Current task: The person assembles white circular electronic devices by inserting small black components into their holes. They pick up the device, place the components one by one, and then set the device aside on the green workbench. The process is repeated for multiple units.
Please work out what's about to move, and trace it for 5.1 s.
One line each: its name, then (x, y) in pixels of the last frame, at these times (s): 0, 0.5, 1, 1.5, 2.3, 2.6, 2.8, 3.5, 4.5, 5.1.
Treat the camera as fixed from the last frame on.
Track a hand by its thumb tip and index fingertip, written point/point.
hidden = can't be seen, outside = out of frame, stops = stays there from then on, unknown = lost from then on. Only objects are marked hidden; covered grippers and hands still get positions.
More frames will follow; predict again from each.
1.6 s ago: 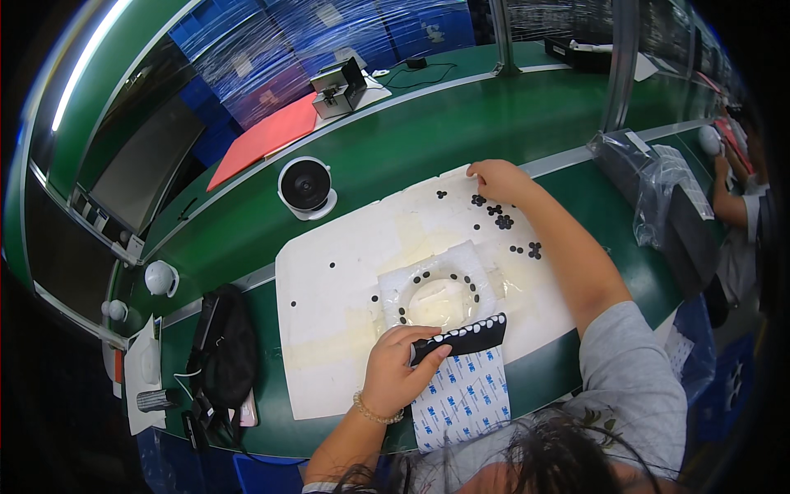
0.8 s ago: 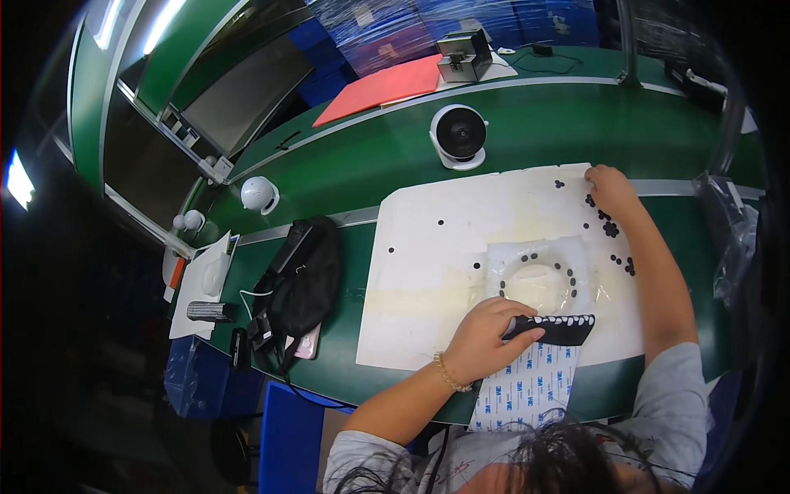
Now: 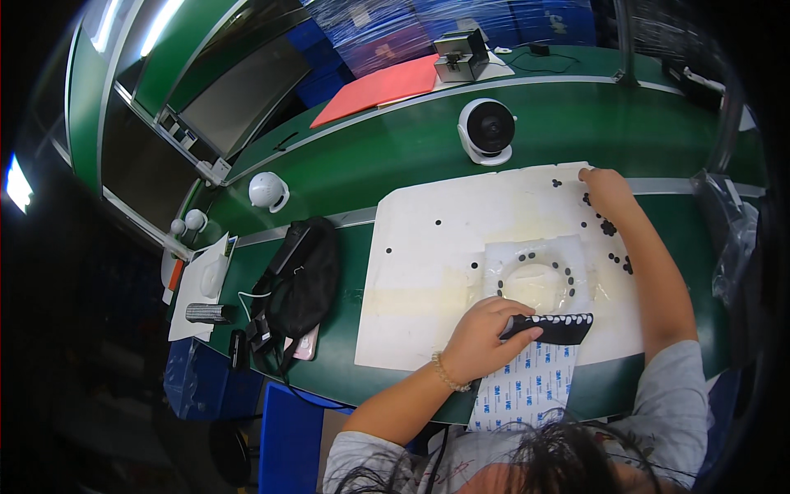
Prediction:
black adhesive pad sheet with white and blue backing: (536, 354) (536, 358) (533, 361) (534, 360) (534, 361) (533, 361) (532, 361) (532, 361) (507, 331) (509, 326)
right hand: (599, 192)/(586, 179) (599, 190)/(587, 177) (599, 187)/(592, 180) (594, 188)/(588, 177) (592, 192)/(591, 181) (592, 193)/(591, 179) (592, 195)/(591, 179) (595, 196)/(592, 184) (549, 256)/(536, 227) (532, 278)/(532, 264)

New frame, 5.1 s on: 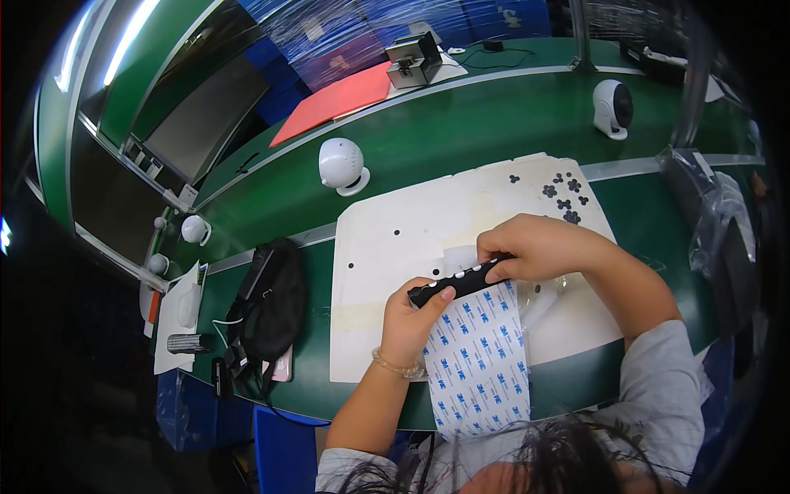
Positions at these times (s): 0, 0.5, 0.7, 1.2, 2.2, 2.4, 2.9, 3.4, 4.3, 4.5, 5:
black adhesive pad sheet with white and blue backing: (475, 330) (476, 332) (476, 334) (476, 340) (491, 348) (487, 371) (504, 373) (495, 390) (497, 373) (496, 378) (503, 365)
white round device with ring base: (342, 165) (342, 165) (342, 165) (342, 165) (429, 125) (437, 167) (497, 283) (503, 270) (503, 270) (503, 270) (499, 278)
left hand: (451, 290)/(444, 290) (451, 299)/(443, 299) (451, 299)/(443, 299) (456, 310)/(454, 299) (477, 327)/(481, 305) (481, 347)/(492, 326) (485, 359)/(501, 337) (482, 354)/(488, 337) (485, 347)/(475, 343) (485, 346)/(474, 342) (486, 342)/(479, 331)
right hand: (493, 279)/(492, 265) (490, 284)/(488, 271) (482, 292)/(482, 280) (497, 293)/(487, 281) (440, 163)/(435, 149) (455, 153)/(453, 136) (520, 261)/(509, 231) (499, 358)/(490, 341) (516, 346)/(489, 320) (518, 343)/(484, 323) (533, 284)/(512, 240)

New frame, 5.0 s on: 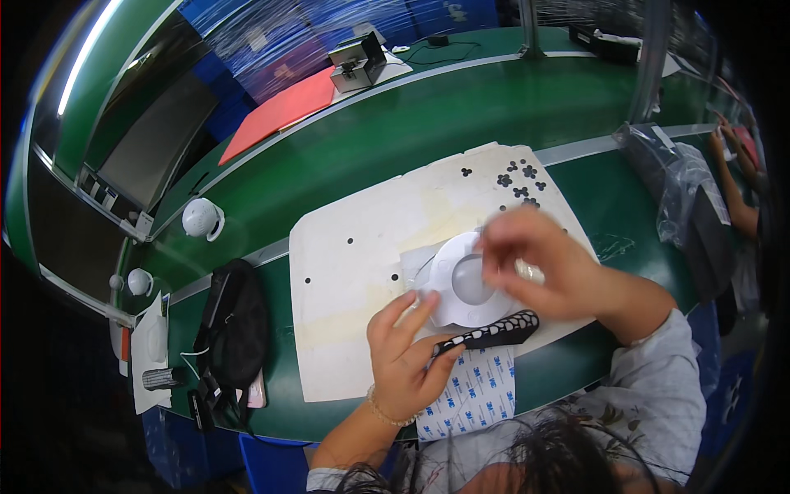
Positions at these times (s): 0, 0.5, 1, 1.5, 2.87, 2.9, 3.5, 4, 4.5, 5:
white round device with ring base: (463, 280) (475, 279) (479, 276) (463, 286) (468, 284) (468, 283) (475, 280) (481, 278) (483, 274) (486, 272)
left hand: (459, 344)/(450, 334) (460, 351)/(453, 343) (460, 351)/(453, 343) (464, 350)/(457, 343) (466, 347)/(438, 356) stops
right hand: (500, 280)/(473, 237) (503, 244)/(473, 182) (501, 245)/(470, 195) (470, 267)/(442, 227) (490, 319)/(488, 314) (490, 320)/(488, 315) (492, 345)/(488, 316) (516, 302)/(516, 293) (518, 296)/(517, 285) (518, 296)/(516, 286)

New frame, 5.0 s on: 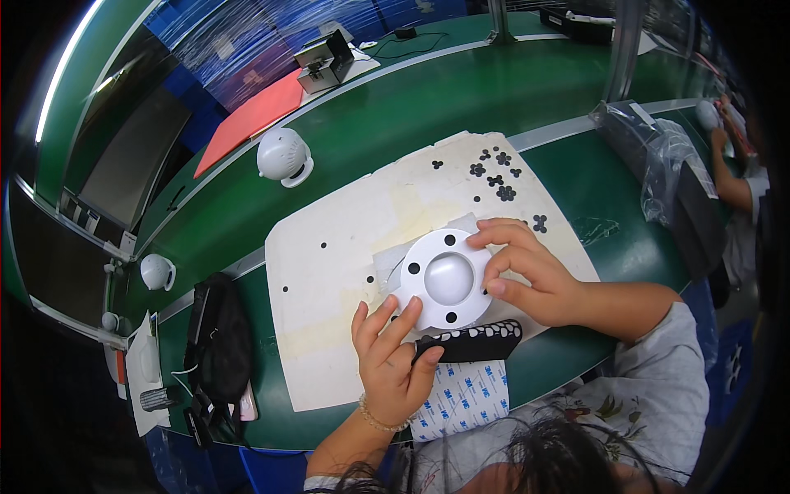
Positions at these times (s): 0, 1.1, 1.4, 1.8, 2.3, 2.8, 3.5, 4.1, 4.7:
black adhesive pad sheet with white and blue backing: hidden (472, 381) (472, 379) (481, 366) (474, 377) (459, 369) (454, 370) (456, 377) (462, 409)
white round device with ring base: (443, 279) (443, 183) (489, 89) (513, 85) stops
white round device with ring base: (284, 157) (284, 157) (284, 157) (314, 127) (345, 161) (430, 289) (437, 278) stops
right hand: (493, 293)/(490, 282) (487, 168)/(480, 172) (497, 127)/(494, 124) (349, 174)/(357, 156) (390, 128)/(394, 124) (468, 254)/(468, 230) (481, 345)/(468, 344) (470, 341)/(444, 339) (460, 391)/(440, 401)

